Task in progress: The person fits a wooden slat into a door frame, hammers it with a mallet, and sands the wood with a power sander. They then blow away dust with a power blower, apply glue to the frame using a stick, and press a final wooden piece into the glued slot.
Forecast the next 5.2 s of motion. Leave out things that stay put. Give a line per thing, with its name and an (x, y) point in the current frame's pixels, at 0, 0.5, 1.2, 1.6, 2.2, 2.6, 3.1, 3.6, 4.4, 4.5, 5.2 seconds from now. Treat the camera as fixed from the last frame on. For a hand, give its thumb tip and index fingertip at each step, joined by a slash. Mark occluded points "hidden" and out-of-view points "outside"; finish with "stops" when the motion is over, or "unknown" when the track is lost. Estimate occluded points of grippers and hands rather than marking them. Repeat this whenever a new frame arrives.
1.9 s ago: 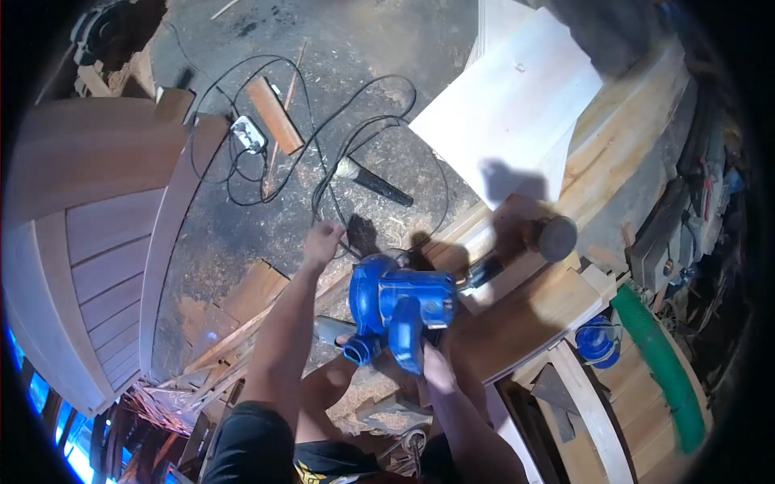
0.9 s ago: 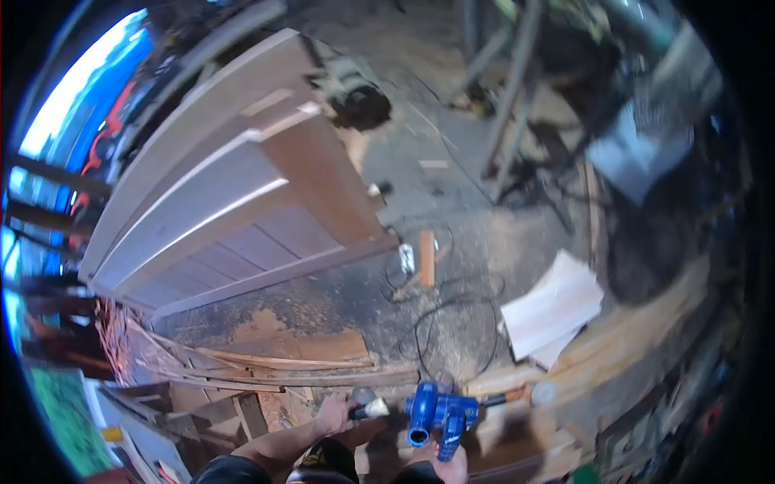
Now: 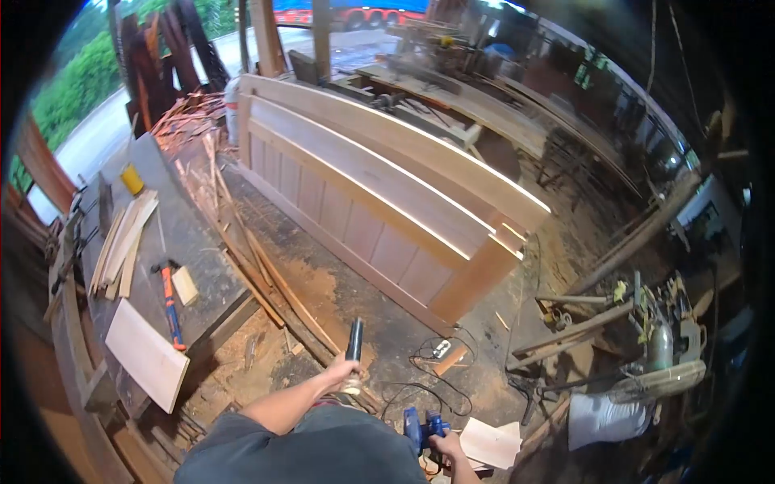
blue power blower: (423, 430) (422, 380) (412, 385) (420, 386) (418, 388) (420, 395) (450, 392) (458, 409) (471, 417) (468, 419) (475, 444)
black blower nozzle: (354, 353) (363, 311) (394, 309) (418, 300) (427, 302) (423, 312) (479, 376) (418, 441) (423, 417) (415, 437) (425, 454)
left hand: (360, 367)/(360, 360) (375, 303)/(376, 314) (407, 314)/(406, 319) (431, 301)/(427, 305) (440, 307)/(437, 308) (433, 316)/(428, 317) (469, 410)/(467, 401) (415, 443)/(442, 434) (428, 361)/(419, 364) (487, 298)/(485, 292) (630, 466)/(661, 457)
right hand: (430, 438)/(435, 435) (430, 395)/(437, 389) (428, 390)/(432, 388) (443, 387)/(446, 389) (440, 395)/(444, 395) (436, 403)/(437, 398) (460, 420)/(443, 407) (449, 431)/(450, 427) (461, 436)/(456, 435) (454, 436)/(449, 435) (461, 460)/(459, 459)

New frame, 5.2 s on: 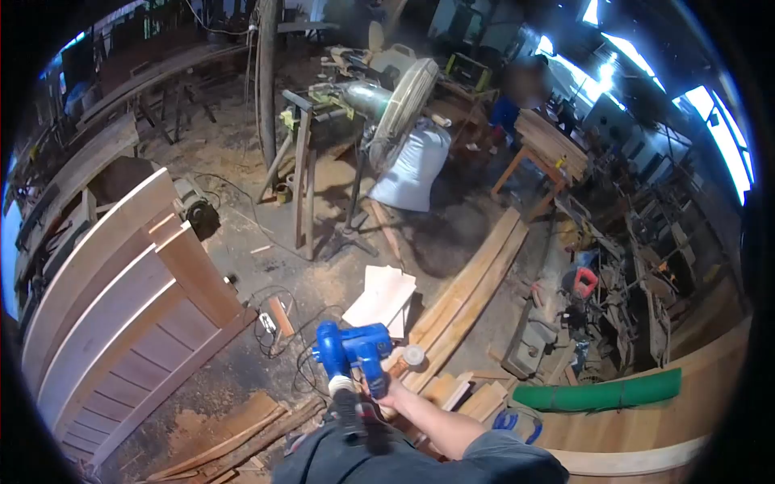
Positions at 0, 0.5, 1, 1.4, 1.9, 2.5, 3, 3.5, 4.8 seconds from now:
blue power blower: (351, 351) (419, 320) (385, 361) (323, 372) (356, 368) (327, 380) (322, 373) (361, 324) hidden
black blower nozzle: (346, 409) (396, 375) (345, 402) (321, 403) (342, 412) (302, 411) (287, 350) (341, 292) hidden
right hand: (367, 368)/(364, 372) (432, 328)/(444, 315) (394, 369)/(406, 361) (341, 382)/(338, 385) (372, 380)/(369, 382) (344, 390)/(344, 391) (336, 388)/(334, 391) (365, 319)/(370, 318) (320, 401)/(322, 399)

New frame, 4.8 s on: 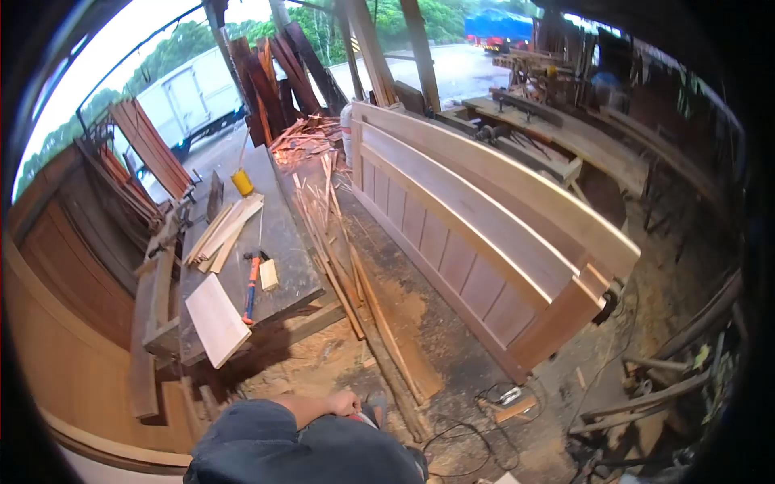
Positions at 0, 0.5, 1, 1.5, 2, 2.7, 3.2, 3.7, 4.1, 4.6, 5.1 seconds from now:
yellow glue jar: (242, 181) (242, 181) (242, 181) (242, 181) (242, 181) (239, 174) (297, 123) (342, 75) (384, 50) (416, 57) (424, 78)
wooden glue stick: (243, 148) (243, 148) (243, 148) (243, 148) (243, 148) (247, 142) (315, 106) (372, 74) (422, 74) (441, 85) (449, 101)
left hand: (355, 414)/(357, 412) (363, 350)/(362, 352) (355, 303)/(356, 307) (355, 215)/(352, 223) (278, 175)/(270, 179) (246, 172)/(232, 175) (304, 131)/(289, 121) (348, 91)/(338, 77) (386, 71)/(377, 59) (423, 84)/(409, 66) (432, 109)/(423, 85)
right hand: (432, 456)/(433, 457) (426, 412)/(429, 417) (444, 343)/(445, 348) (457, 207)/(463, 210) (461, 195)/(468, 188) (392, 152)/(398, 151) (321, 110)/(319, 106) (362, 75)/(361, 72) (402, 65)/(405, 61) (455, 100)/(454, 94) (464, 127)/(465, 122)

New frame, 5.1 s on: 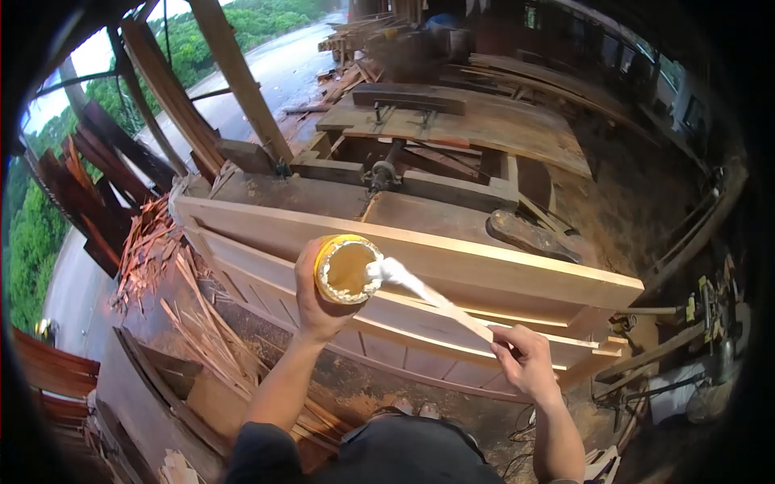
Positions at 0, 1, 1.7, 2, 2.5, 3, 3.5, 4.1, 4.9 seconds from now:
yellow glue jar: (345, 269) outside hidden hidden hidden outside stops
wooden glue stick: (446, 306) (378, 351) (613, 368) (646, 384) (669, 361) (659, 348) (650, 348) (657, 347) (661, 355)
unfinished wooden panel door with exposed tenon: (400, 333) (400, 333) (400, 333) (623, 336) (648, 328) (615, 337) (600, 342) (597, 346) (606, 349)
left hand: (369, 293)/(319, 245) outside (425, 383)/(420, 388) (543, 360)/(542, 346) (565, 366)/(557, 353) (550, 394)/(552, 381) stops
right hand: (492, 348)/(489, 329) (426, 371)/(419, 362) (597, 395)/(592, 383) (621, 419)/(621, 407) (659, 393)/(657, 386) (649, 377)/(644, 371) (636, 380)/(629, 376) (648, 377)/(641, 375) (650, 384)/(644, 382)

